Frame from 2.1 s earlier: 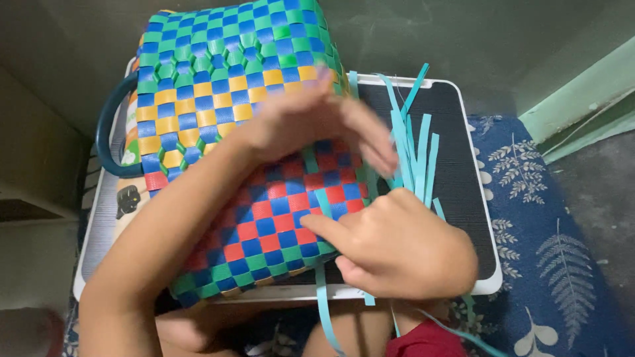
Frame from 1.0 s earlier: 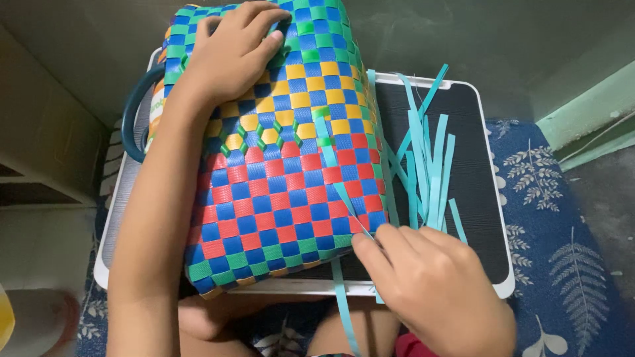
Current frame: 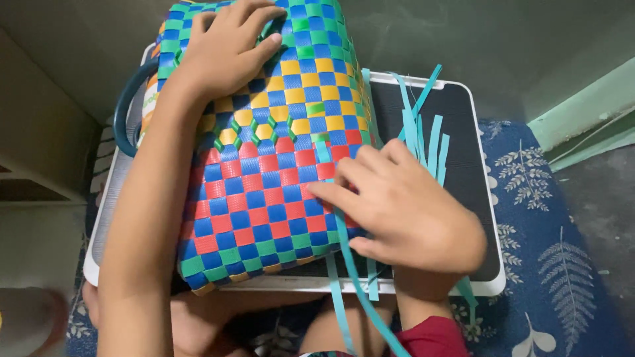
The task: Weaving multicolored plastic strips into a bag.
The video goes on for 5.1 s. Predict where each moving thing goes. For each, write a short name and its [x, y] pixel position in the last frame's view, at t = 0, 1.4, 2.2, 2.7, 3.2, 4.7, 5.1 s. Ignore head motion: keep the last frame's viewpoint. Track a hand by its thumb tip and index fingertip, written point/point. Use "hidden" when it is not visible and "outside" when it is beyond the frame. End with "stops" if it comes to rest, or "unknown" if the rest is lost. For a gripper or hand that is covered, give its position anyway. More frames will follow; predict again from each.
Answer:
dark turquoise plastic strip: [349, 263] [397, 124] [464, 152] [474, 229] [498, 101] [390, 159] [378, 173]
right hand: [353, 247]/[311, 191] [333, 194]/[335, 176] [352, 193]/[352, 181] [410, 236]/[408, 223] [436, 119]/[450, 134] [410, 145]/[422, 174] [408, 134]/[418, 157]

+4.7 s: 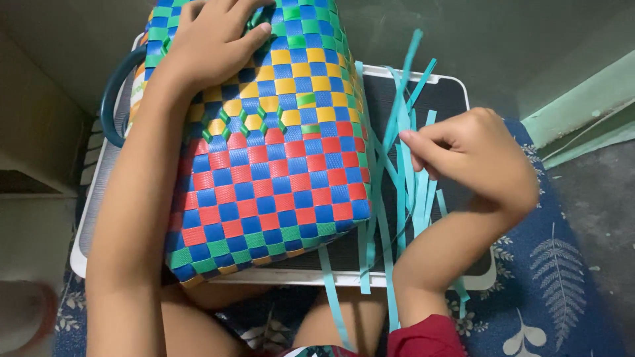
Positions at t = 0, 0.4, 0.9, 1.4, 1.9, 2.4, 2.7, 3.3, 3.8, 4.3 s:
dark turquoise plastic strip: [386, 151] [371, 165] stops
long light blue plastic strip: hidden hidden hidden hidden hidden [406, 228] [407, 219] [407, 207] [410, 220] [413, 231]
left hand: [263, 31]/[266, 1] [263, 31]/[266, 4] [260, 29]/[262, 0] [260, 33]/[262, 3] [258, 32]/[260, 4] [258, 35]/[259, 7] [257, 36]/[258, 7] [259, 42]/[260, 10] [258, 41]/[262, 11] [255, 37]/[253, 10]
right hand: [405, 136]/[417, 165] [403, 125]/[414, 148] [410, 181]/[419, 182] unknown

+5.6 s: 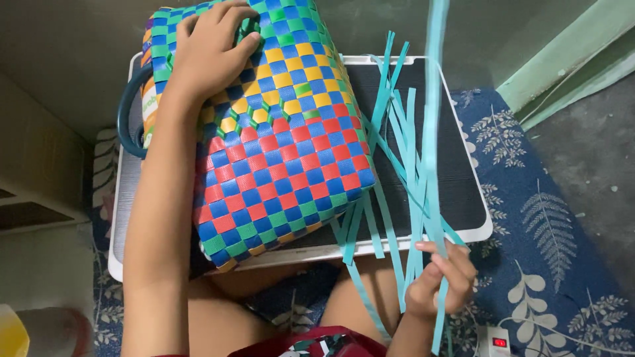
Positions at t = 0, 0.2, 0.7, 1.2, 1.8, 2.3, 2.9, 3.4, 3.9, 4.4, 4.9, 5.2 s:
long light blue plastic strip: [432, 164] [437, 163] [428, 199] [425, 191] [481, 190] [422, 187] [387, 181] [354, 180] [316, 151] [323, 161] [262, 177] [288, 167]
left hand: [255, 40]/[251, 16] [255, 39]/[251, 17] [254, 40]/[250, 18] [254, 40]/[252, 18] [252, 40]/[249, 18] [258, 48]/[273, 29] [287, 78]/[313, 58] [325, 125]/[333, 113] [252, 50]/[264, 19] [263, 65]/[280, 29] [270, 66]/[254, 36] [246, 54]/[228, 24]
right hand: [434, 260]/[437, 257] [437, 259]/[442, 251] [447, 266]/[452, 260] [440, 267]/[447, 260] [485, 286]/[492, 283] [454, 292]/[464, 287] [415, 269]/[420, 257] [377, 250]/[374, 233] [344, 247]/[346, 234] [341, 248]/[339, 235] [322, 261]/[316, 252] [340, 247]/[333, 234]

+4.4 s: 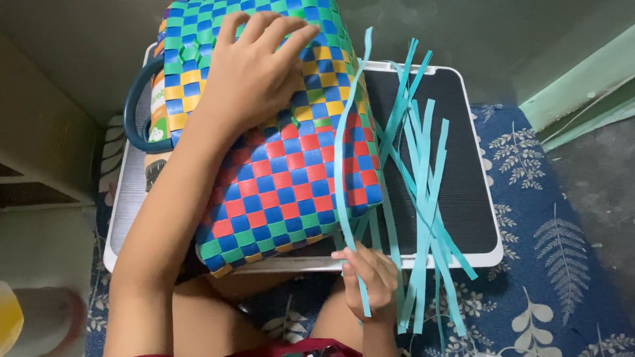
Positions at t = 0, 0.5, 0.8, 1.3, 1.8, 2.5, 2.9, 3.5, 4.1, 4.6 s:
long light blue plastic strip: [338, 169] [275, 180] [302, 172] [321, 163] [353, 155] [406, 180] [390, 212] [450, 207] [419, 218] [305, 169]
left hand: [287, 65]/[308, 30] [294, 67]/[281, 35] [270, 52]/[255, 21] [281, 52]/[258, 23] [285, 49]/[263, 9] [280, 47]/[279, 10] [283, 50]/[287, 20] [283, 51]/[289, 22] [283, 52]/[287, 22] [308, 119]/[300, 51]
right hand: [349, 260]/[348, 247] [329, 272]/[323, 263] [348, 259]/[342, 245] [347, 252]/[346, 234] [391, 263]/[394, 232] [407, 267]/[409, 252] [369, 296]/[377, 279] [374, 297]/[396, 293] [354, 333]/[367, 335] [294, 301]/[305, 287]

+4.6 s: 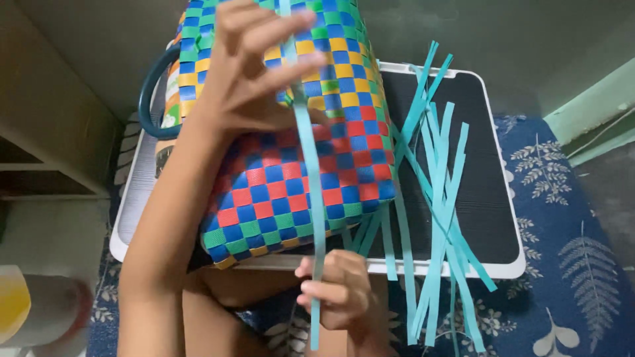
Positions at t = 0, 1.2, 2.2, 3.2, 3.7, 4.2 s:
long light blue plastic strip: [313, 169] [331, 166] [385, 75] [372, 99] [340, 107] [393, 62]
left hand: [318, 116]/[313, 44] [294, 89]/[326, 88] [310, 95]/[332, 84] [313, 94]/[332, 85] [316, 88]/[332, 76] [307, 72]/[320, 24]
right hand: [295, 304]/[307, 290] [351, 332]/[325, 286] [352, 186]/[392, 181] [358, 202]/[344, 192] [360, 199]/[347, 185] [360, 196]/[346, 192]

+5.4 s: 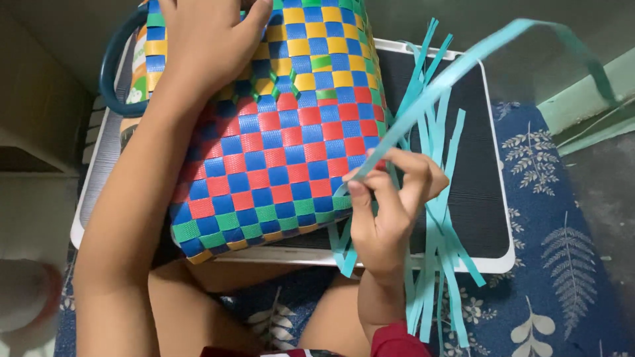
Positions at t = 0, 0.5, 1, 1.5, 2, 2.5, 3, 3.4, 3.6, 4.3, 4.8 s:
multicolored woven plastic bag: hidden hidden hidden [264, 103] [268, 89] [254, 115] [257, 104] [259, 118] [256, 118] [263, 113] [265, 118]
long light blue plastic strip: [468, 58] [316, 55] [266, 41] [228, 2] [354, 9] [316, 71] [320, 53] [307, 69] [306, 67] [314, 52] [316, 60]
right hand: [347, 180]/[351, 185] [342, 171]/[345, 175] [344, 172]/[351, 172] [396, 196]/[403, 192] [393, 204]/[398, 193] [417, 203]/[422, 196] [391, 193]/[401, 178] [397, 191]/[394, 175] [396, 186]/[400, 172] [417, 186]/[438, 180] [433, 191]/[440, 189]

